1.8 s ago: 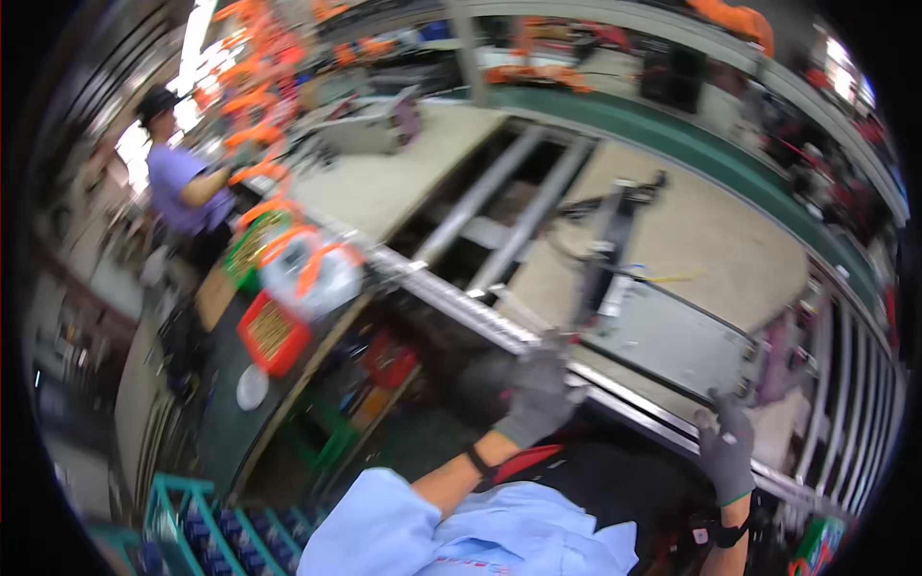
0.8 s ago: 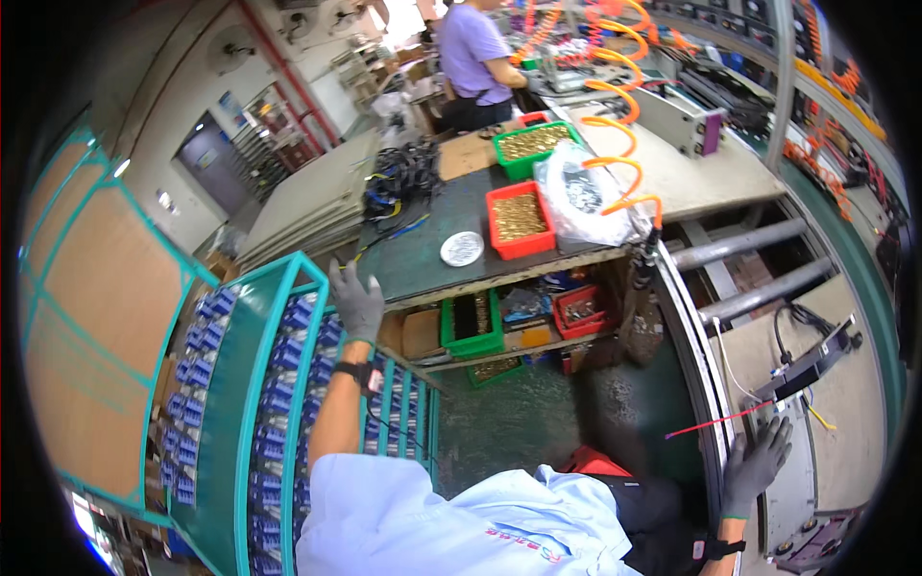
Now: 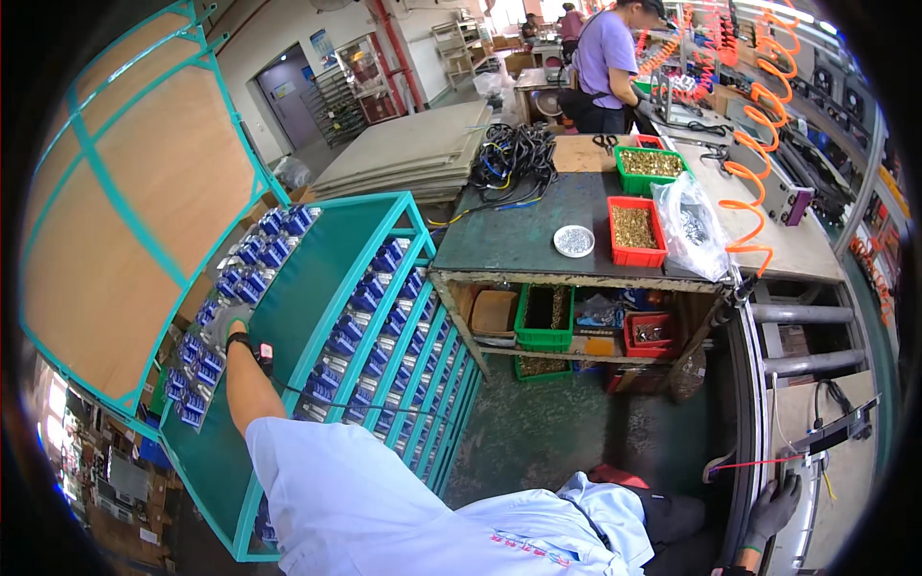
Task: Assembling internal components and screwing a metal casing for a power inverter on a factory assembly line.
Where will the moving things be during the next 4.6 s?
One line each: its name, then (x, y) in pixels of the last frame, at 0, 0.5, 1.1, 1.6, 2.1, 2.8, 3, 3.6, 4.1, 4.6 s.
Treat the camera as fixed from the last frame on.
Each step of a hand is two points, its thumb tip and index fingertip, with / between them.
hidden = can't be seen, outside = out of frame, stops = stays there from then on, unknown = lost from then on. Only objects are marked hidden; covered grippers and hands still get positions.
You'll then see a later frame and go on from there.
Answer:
green circuit board with blue capacitors: hidden hidden (789, 338) (772, 408) (776, 402) (783, 514) (799, 531) (817, 500) (811, 498) (807, 502)
green circuit board with blue capacitors: (212, 315) (205, 275) (735, 317) (721, 420) (717, 420) (524, 235) (529, 238) (520, 243) stops
left hand: (243, 305)/(220, 319) (204, 272)/(213, 286) (720, 307)/(737, 284) (710, 426)/(735, 400) (708, 442)/(722, 420) (516, 224)/(501, 215) (534, 225)/(519, 211) (756, 515)/(779, 500) stops
right hand: (777, 485)/(796, 475) (768, 488)/(787, 479) (754, 491)/(780, 482) (752, 409)/(773, 387) (756, 405)/(774, 388) (812, 513)/(799, 496) (819, 537)/(811, 525) (812, 487)/(826, 495) (807, 489)/(821, 496) (803, 493)/(818, 496)

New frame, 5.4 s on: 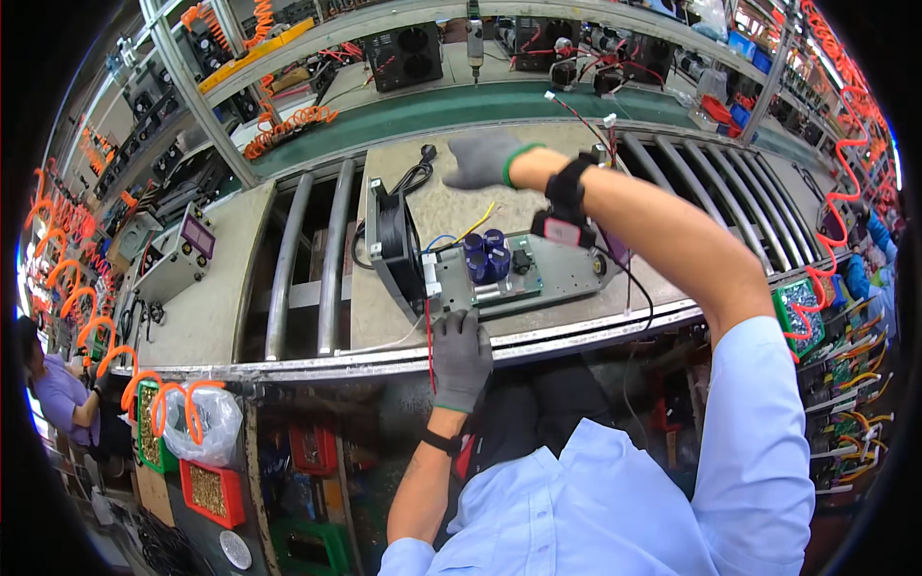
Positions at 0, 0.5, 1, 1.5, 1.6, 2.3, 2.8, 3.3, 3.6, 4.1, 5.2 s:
pneumatic screwdriver with orange coiled hose: (474, 43) (483, 38) (468, 30) (502, 106) (517, 145) (600, 217) (603, 255) (612, 276) (610, 277) (604, 267) (594, 229)
small round white dish of screws: (236, 550) (236, 550) (236, 550) (236, 550) (236, 550) (253, 532) (533, 342) (535, 345) stops
left hand: (480, 329)/(474, 311) (486, 349)/(480, 334) (499, 353)/(486, 329) (288, 485)/(271, 479) (251, 523)/(230, 526) (271, 523)/(232, 536) (543, 363)/(515, 318) (554, 362)/(529, 326) (553, 367)/(528, 333) (555, 361)/(527, 325) (560, 365)/(533, 330)
right hand: (448, 183)/(463, 158) (460, 53)/(497, 50) (451, 27)/(466, 31) unknown

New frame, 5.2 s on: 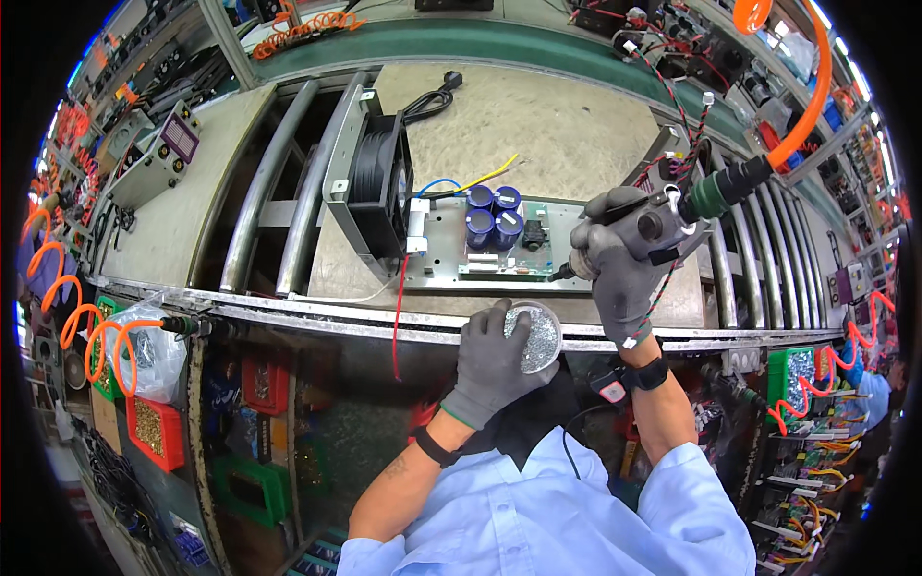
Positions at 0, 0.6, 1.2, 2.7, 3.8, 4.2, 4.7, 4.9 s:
pneumatic screwdriver with orange coiled hose: (645, 230) (612, 234) (620, 201) (600, 277) (678, 267) (680, 269) (634, 282) (613, 276)
left hand: (548, 365)/(528, 318) (547, 361)/(524, 316) (547, 362)/(524, 317) (545, 361)/(526, 311) (533, 337)/(523, 314) (530, 351)/(521, 344) (532, 346)/(518, 316) (548, 359)/(523, 315)
right hand: (590, 234)/(596, 211) (664, 199)/(582, 203) (579, 195)/(586, 184) (551, 270)/(558, 249) (668, 248)/(671, 218) (680, 252)/(678, 224) (579, 270)/(589, 247) (560, 266)/(570, 247)

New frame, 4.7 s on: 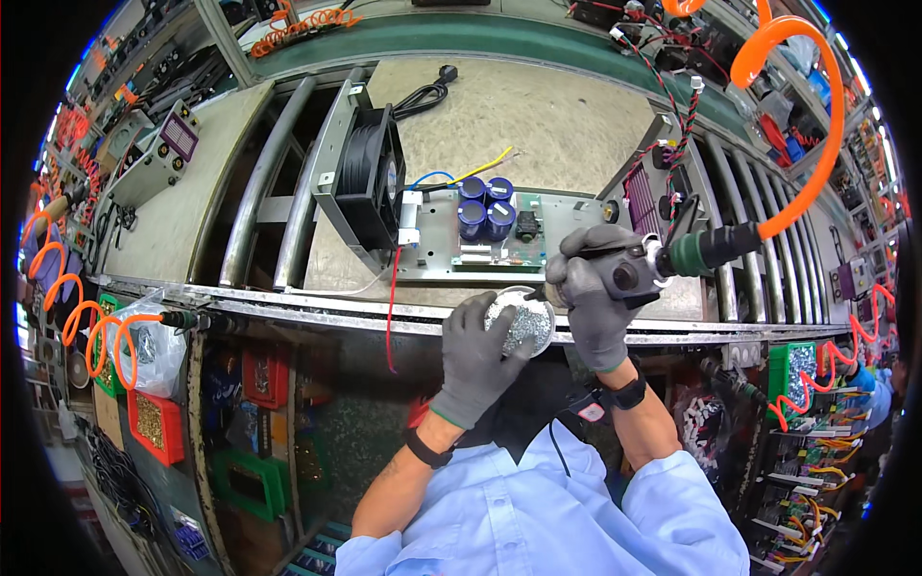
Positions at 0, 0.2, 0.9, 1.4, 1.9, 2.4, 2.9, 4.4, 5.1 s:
pneumatic screwdriver with orange coiled hose: (627, 272) (604, 265) (584, 250) (478, 185) (549, 218) (578, 250) (570, 234) (605, 234) (587, 255)
left hand: (527, 338)/(512, 308) (544, 351)/(518, 306) (545, 347)/(522, 297) (532, 344)/(508, 299) (538, 348)/(509, 294) stops
right hand: (570, 260)/(581, 236) (552, 256)/(562, 237) (536, 246)/(540, 231) (448, 200)/(453, 172) (487, 228)/(499, 192) (528, 248)/(537, 226) (516, 235)/(525, 238) (543, 230)/(552, 217) (530, 253)/(548, 220)

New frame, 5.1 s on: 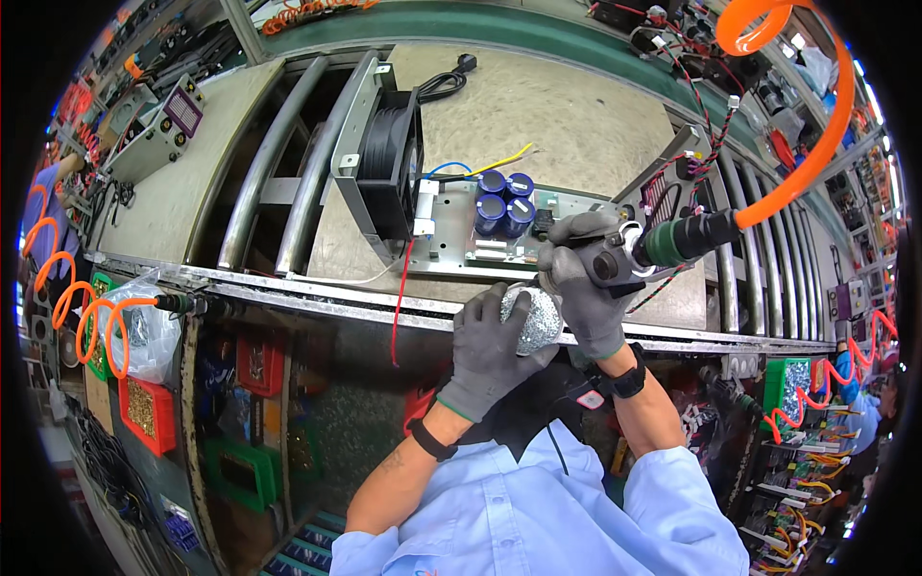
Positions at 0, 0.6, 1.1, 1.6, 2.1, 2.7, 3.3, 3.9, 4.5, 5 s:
pneumatic screwdriver with orange coiled hose: (614, 262) (586, 239) (500, 75) (501, 84) outside outside outside stops
small round white dish of screws: (532, 320) (533, 322) (537, 318) (539, 319) (531, 322) (523, 345) (516, 332) (194, 462) (168, 474) (168, 472)
yellow wire: (504, 161) (504, 161) (504, 161) (504, 161) (504, 161) (504, 161) (504, 161) hidden hidden (470, 199)
left hand: (552, 348)/(525, 297) (550, 348)/(527, 299) (555, 349)/(528, 291) (558, 354)/(530, 294) (547, 350)/(519, 296) (540, 367)/(512, 311) (533, 359)/(503, 303) (201, 457)/(178, 467) (176, 429)/(153, 436) (473, 217)/(489, 229)
right hand: (551, 254)/(572, 222) (530, 242)/(536, 229) (469, 90)/(473, 78) (470, 106)/(474, 98) outside outside (447, 87)/(452, 93) (503, 165)/(508, 160) (499, 190)/(505, 186) (497, 232)/(504, 241)

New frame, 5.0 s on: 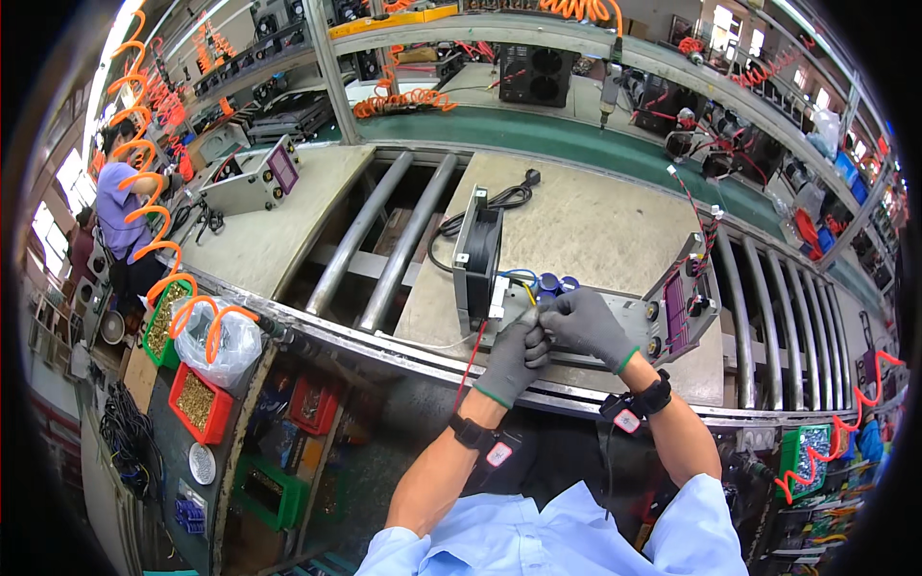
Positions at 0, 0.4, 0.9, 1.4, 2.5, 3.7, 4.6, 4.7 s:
yellow wire: (529, 292) (537, 262) (535, 270) (542, 264) stops
left hand: (530, 307)/(541, 317) (521, 327)/(527, 341) (544, 342)/(545, 357) (544, 337)/(545, 351) (544, 336)/(546, 351) (525, 339)/(535, 325) stops
right hand: (547, 319)/(552, 327) (547, 248)/(556, 250) (554, 244)/(563, 244) (547, 362)/(566, 367) (548, 366)/(554, 390) (567, 340)/(563, 331) stops

